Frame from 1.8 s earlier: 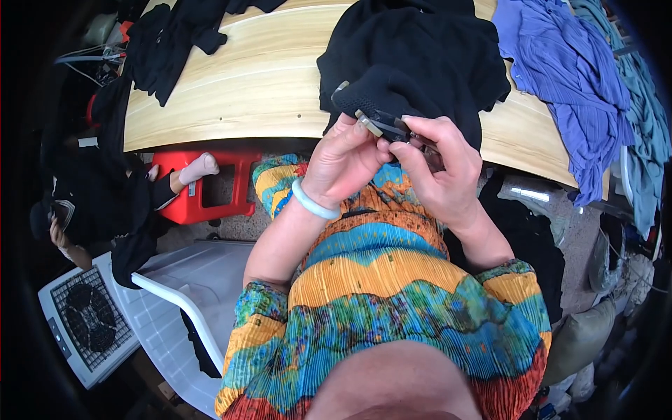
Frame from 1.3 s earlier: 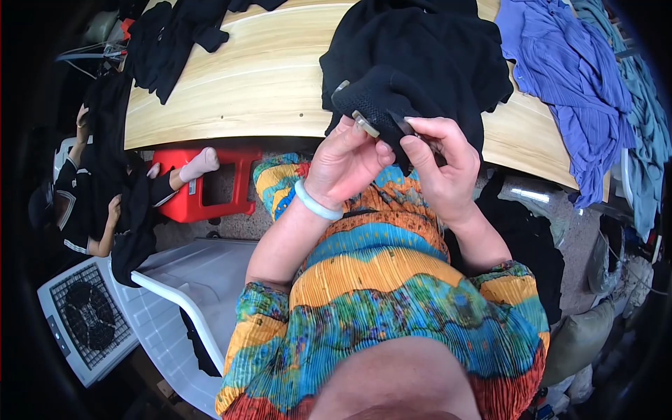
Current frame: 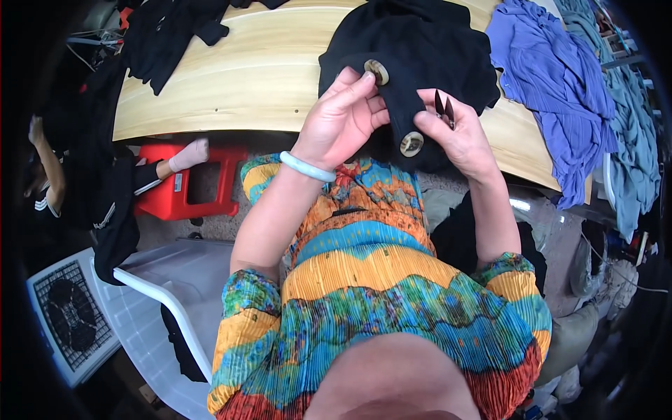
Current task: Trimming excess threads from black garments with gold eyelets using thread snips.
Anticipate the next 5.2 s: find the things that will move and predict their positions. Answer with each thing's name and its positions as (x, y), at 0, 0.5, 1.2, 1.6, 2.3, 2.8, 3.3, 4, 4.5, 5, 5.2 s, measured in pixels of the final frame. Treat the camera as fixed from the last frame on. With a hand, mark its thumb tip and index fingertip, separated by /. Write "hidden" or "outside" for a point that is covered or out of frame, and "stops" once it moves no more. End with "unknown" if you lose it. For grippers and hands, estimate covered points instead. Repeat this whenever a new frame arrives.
thread snips: (444, 111) (434, 99) (432, 136) (428, 128) (437, 160) (452, 99) (433, 162) (418, 154) (414, 147) (413, 144) (410, 143)
left hand: (365, 75)/(377, 71) (386, 121)/(391, 123) (372, 99)/(372, 106) (374, 112)/(382, 113) (356, 97)/(365, 97) (364, 133)/(381, 124) (362, 133)/(376, 116) (362, 146)/(371, 118) (364, 141)/(374, 115) stops
right hand: (414, 114)/(412, 102) (402, 97)/(411, 96) (408, 124)/(406, 100) (431, 112)/(426, 98) (420, 142)/(429, 125) (417, 101)/(420, 100) (426, 176)/(434, 141) (418, 165)/(418, 146) (413, 159)/(415, 140) (409, 155)/(414, 137) (405, 157)/(410, 138)

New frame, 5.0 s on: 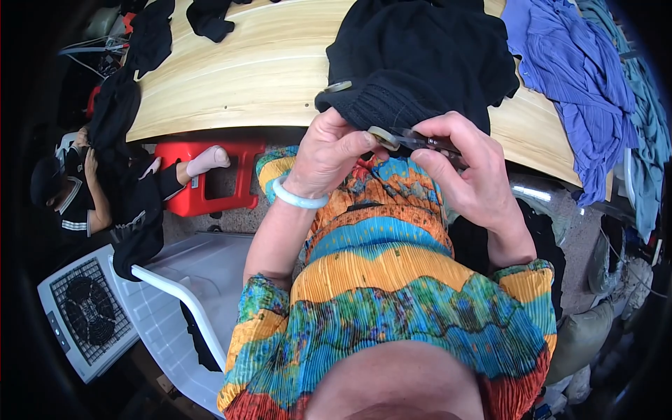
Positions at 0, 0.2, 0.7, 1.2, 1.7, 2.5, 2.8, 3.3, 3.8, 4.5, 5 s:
thread snips: (423, 143) (420, 142) (417, 142) (487, 91) (436, 77) (379, 68) outside hidden hidden hidden hidden
black buttoned cardigan: (422, 68) (421, 69) (421, 68) (420, 70) (403, 85) (416, 67) (366, 77) (159, 96) (326, 68) outside outside
left hand: (369, 139)/(378, 110) (367, 139)/(378, 110) (366, 132)/(377, 108) (362, 129)/(373, 104) (454, 204)/(466, 192) (343, 94)/(336, 79) (346, 112)/(337, 27) (76, 139)/(64, 121) (301, 133)/(327, 118) (164, 66)/(159, 71) (209, 339)/(204, 344)
right hand: (419, 155)/(424, 135) (415, 156)/(420, 137) (408, 149)/(411, 136) (489, 98)/(483, 82) (410, 65)/(402, 57) (377, 73)/(376, 64) (326, 21)/(309, 10) (211, 222)/(181, 23) (174, 92)/(184, 49) outside (204, 130)/(207, 130)

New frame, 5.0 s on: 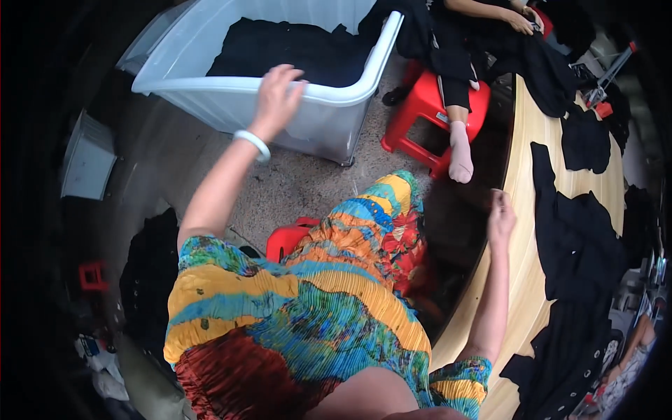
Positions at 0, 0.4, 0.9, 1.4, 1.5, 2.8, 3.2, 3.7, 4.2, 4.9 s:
thread snips: hidden (463, 172) (402, 119) (329, 71) (327, 74) (274, 27) outside outside (419, 24) (305, 48)
large white plastic bin: (273, 68) (289, 56) (290, 54) (280, 53) (278, 52) (270, 81) stops
black buttoned cardigan: (289, 52) (289, 52) (289, 52) (289, 52) (289, 52) (241, 45) outside (396, 8) (389, 47) (367, 26)
black buttoned cardigan: hidden hidden hidden hidden hidden hidden (251, 39) (251, 39) (255, 46) (246, 57)
left hand: (305, 85)/(300, 74) (283, 73)/(274, 81) (289, 101)/(283, 102) (286, 104)/(282, 105) (285, 104)/(281, 105) (241, 88)/(235, 71) (286, 33)/(296, 28) outside (312, 50)/(300, 46) (285, 79)/(287, 83)
right hand: (499, 196)/(496, 193) (462, 166)/(457, 165) (369, 63)/(364, 74) (319, 72)/(316, 81) (315, 75)/(311, 83) (263, 32)/(270, 28) outside outside (412, 22)/(419, 18) (297, 49)/(303, 45)

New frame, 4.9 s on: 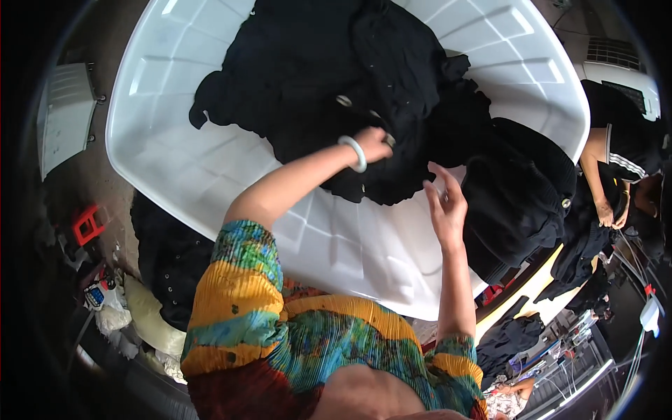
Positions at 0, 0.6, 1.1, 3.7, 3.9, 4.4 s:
thread snips: (444, 196) (400, 89) (405, 79) hidden hidden hidden
black buttoned cardigan: (336, 89) (339, 93) (342, 82) (576, 282) (582, 279) (570, 213)
left hand: (386, 150)/(382, 144) (360, 264)/(359, 257) (352, 240)/(360, 232) (497, 243)/(533, 205) (549, 206)/(560, 190) unknown
right hand: (434, 185)/(441, 169) (395, 99)/(408, 85) (396, 77)/(403, 75) (629, 351)/(635, 347) (608, 380)/(612, 378) (595, 327)/(597, 321)

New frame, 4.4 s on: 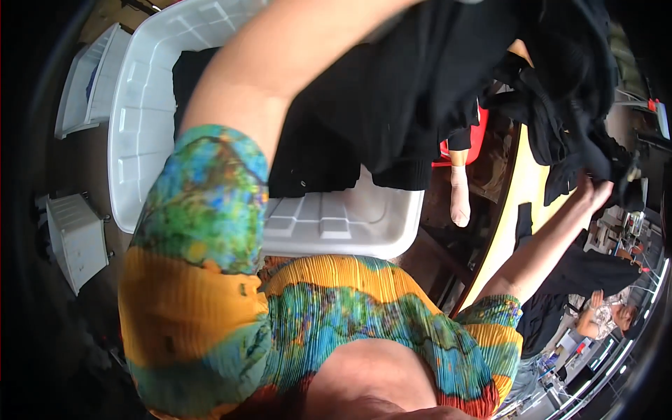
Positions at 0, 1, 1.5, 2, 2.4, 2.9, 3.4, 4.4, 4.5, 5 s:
thread snips: hidden hidden (305, 179) (326, 185) (352, 191) hidden hidden hidden hidden hidden
black buttoned cardigan: (452, 73) (409, 96) stops
black buttoned cardigan: (304, 157) (304, 157) (206, 120) (232, 148) (295, 195) (432, 261) (432, 232) (406, 204) (413, 210) (416, 214)
left hand: outside (223, 132)/(205, 113) (253, 126)/(249, 120) (286, 197)/(281, 189) (320, 240)/(319, 222) (357, 193)/(370, 163) (462, 251)/(469, 237) (261, 121)/(252, 111) (257, 109)/(248, 99) (273, 99)/(270, 101)
right hand: (610, 164)/(607, 156) (351, 155)/(346, 145) (298, 175)/(296, 172) (281, 160)/(288, 172) (330, 222)/(330, 197) (494, 348)/(507, 313) (474, 256)/(479, 242) (455, 234)/(456, 225) (458, 236)/(458, 229) (459, 234)/(461, 230)

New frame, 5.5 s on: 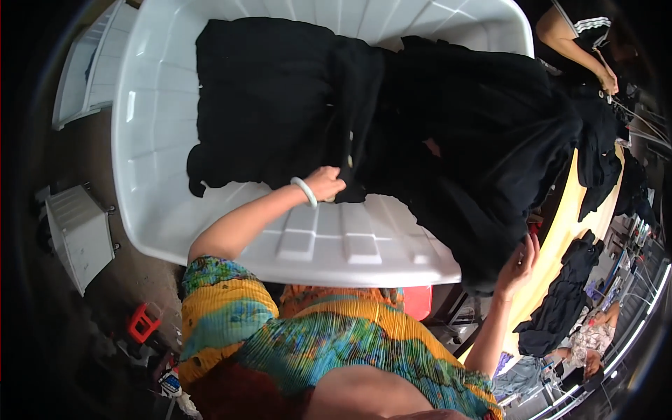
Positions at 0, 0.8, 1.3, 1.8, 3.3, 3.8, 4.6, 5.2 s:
black buttoned cardigan: (478, 220) (501, 340) hidden hidden hidden hidden hidden hidden
black buttoned cardigan: (299, 115) (445, 273) (520, 330) (509, 237) (474, 174) (487, 170) stops
black buttoned cardigan: hidden hidden (274, 109) (274, 109) (274, 109) (280, 121) (353, 334) (513, 350)
left hand: (340, 185)/(335, 185) (400, 163)/(422, 129) (362, 139)/(372, 128) unknown
right hand: (523, 247)/(529, 235) (470, 395)/(473, 387) (587, 399)/(593, 394) (617, 369)/(624, 359) (517, 256)/(523, 252) (483, 244)/(491, 232) (442, 341)/(450, 330) (562, 349)/(560, 349)

